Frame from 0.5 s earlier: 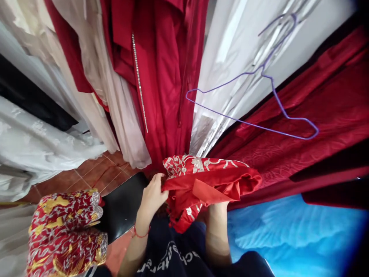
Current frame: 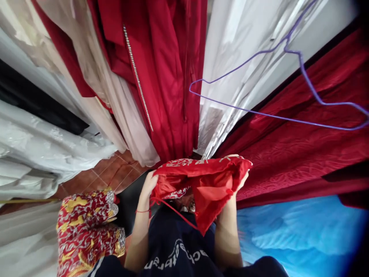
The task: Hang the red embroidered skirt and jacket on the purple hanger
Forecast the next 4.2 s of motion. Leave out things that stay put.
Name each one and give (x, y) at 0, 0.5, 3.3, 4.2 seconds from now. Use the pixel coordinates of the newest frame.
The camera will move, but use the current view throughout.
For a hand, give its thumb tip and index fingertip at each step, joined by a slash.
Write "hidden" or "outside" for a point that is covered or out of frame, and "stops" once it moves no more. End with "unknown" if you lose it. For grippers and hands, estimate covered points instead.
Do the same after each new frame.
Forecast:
red embroidered skirt: (199, 185) (193, 173) (235, 113) (227, 126)
left hand: (161, 172)/(167, 170) (188, 150)/(188, 152) (211, 58)/(205, 62) (206, 69)/(203, 71)

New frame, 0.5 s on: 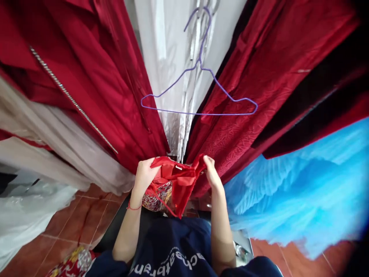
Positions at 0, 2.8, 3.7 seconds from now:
red embroidered skirt: (172, 183) (187, 120) (185, 129)
left hand: (160, 164)/(160, 165) (152, 77)/(148, 80) (151, 85)/(149, 86)

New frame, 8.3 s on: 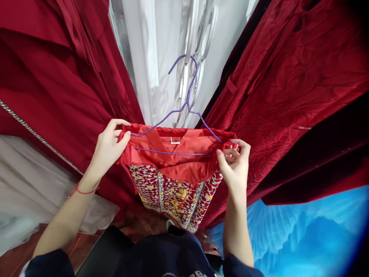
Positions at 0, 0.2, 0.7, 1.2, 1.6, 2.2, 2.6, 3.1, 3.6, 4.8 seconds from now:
red embroidered skirt: (176, 175) (172, 172) (179, 170) (179, 172) (181, 171) (180, 173) (180, 170) (184, 163) (189, 165) (176, 169)
purple wire hanger: (186, 123) (183, 124) (184, 117) (184, 118) (185, 116) (186, 116) (187, 116) stops
left hand: (132, 133)/(129, 125) (126, 127)/(123, 120) (136, 141)/(133, 120) (151, 141)/(148, 124) (134, 131)/(137, 114) (135, 119)/(141, 123) (138, 99)/(143, 109) (150, 175)/(149, 174) (153, 196)/(157, 198) (152, 180)/(153, 181)
right hand: (217, 151)/(231, 143) (214, 159)/(233, 141) (183, 154)/(184, 132) (171, 150)/(175, 136) (173, 150)/(172, 133) (174, 147)/(174, 131) (174, 147)/(172, 133) (163, 170)/(159, 170) (153, 170)/(155, 170) (148, 175)/(148, 179)

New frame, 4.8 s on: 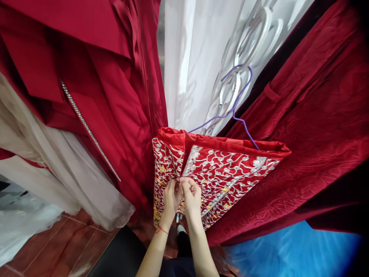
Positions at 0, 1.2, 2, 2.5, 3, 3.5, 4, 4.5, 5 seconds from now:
red embroidered skirt: (208, 175) (223, 165) (235, 164) (230, 168) (231, 164) (230, 164) (232, 161) (227, 167) (213, 170)
left hand: (179, 184)/(180, 186) (181, 177)/(180, 177) (188, 132)/(189, 131) (195, 138)/(186, 131) (191, 161)/(181, 159) (185, 168)/(185, 173) (183, 159)/(183, 160) (184, 161)/(186, 159) (190, 167)/(190, 168)
right hand: (182, 179)/(180, 183) (188, 150)/(186, 153) (186, 158)/(185, 165) (194, 164)/(193, 171) (197, 167)/(196, 174) (188, 163)/(185, 161) (196, 162)/(195, 163) (192, 162)/(188, 162) (188, 174)/(185, 174)

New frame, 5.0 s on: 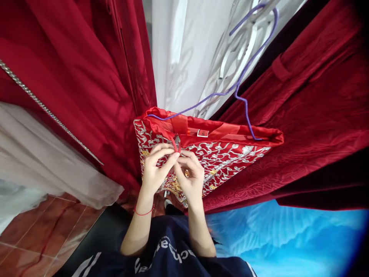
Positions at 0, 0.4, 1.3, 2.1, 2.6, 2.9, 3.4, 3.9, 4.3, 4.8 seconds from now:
red embroidered skirt: (202, 158) (205, 153) (202, 152) (201, 154) (201, 152) (199, 153) (203, 150) (213, 153) stops
left hand: (177, 154)/(177, 154) (173, 149)/(173, 150) (173, 160)/(173, 168) (175, 164)/(175, 173) (175, 169)/(170, 164) (170, 165)/(173, 167) (174, 163)/(175, 165) (176, 161)/(178, 161) (150, 146)/(151, 147) (150, 146)/(150, 145)
right hand: (174, 161)/(171, 161) (171, 182)/(172, 185) (182, 160)/(183, 158) (174, 155)/(173, 157) (182, 154)/(174, 170) (175, 167)/(171, 173) (171, 163)/(168, 158) (185, 163)/(184, 163) (210, 152)/(208, 154) (185, 166)/(178, 165)

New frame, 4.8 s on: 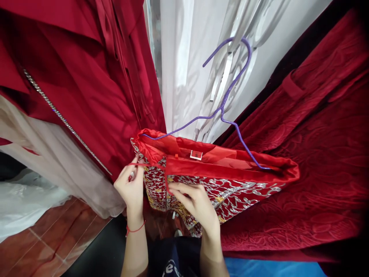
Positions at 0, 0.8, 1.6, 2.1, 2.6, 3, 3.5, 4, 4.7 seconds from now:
red embroidered skirt: (205, 181) (193, 180) (192, 180) (192, 182) (198, 182) (199, 181) (199, 178) (203, 180) (199, 180)
left hand: (141, 163)/(143, 162) (162, 185)/(162, 187) (142, 157)/(145, 155) (148, 161)/(152, 157) (155, 166)/(159, 161) (150, 171)/(152, 167) (150, 167)/(148, 166) (148, 164)/(149, 158) (151, 160)/(156, 160)
right hand: (173, 190)/(165, 187) (162, 186)/(155, 177) (192, 169)/(189, 166) (200, 174)/(200, 168) (166, 164)/(162, 152) (162, 167)/(156, 157) (165, 163)/(161, 157) (170, 165)/(164, 155) (183, 166)/(184, 166)

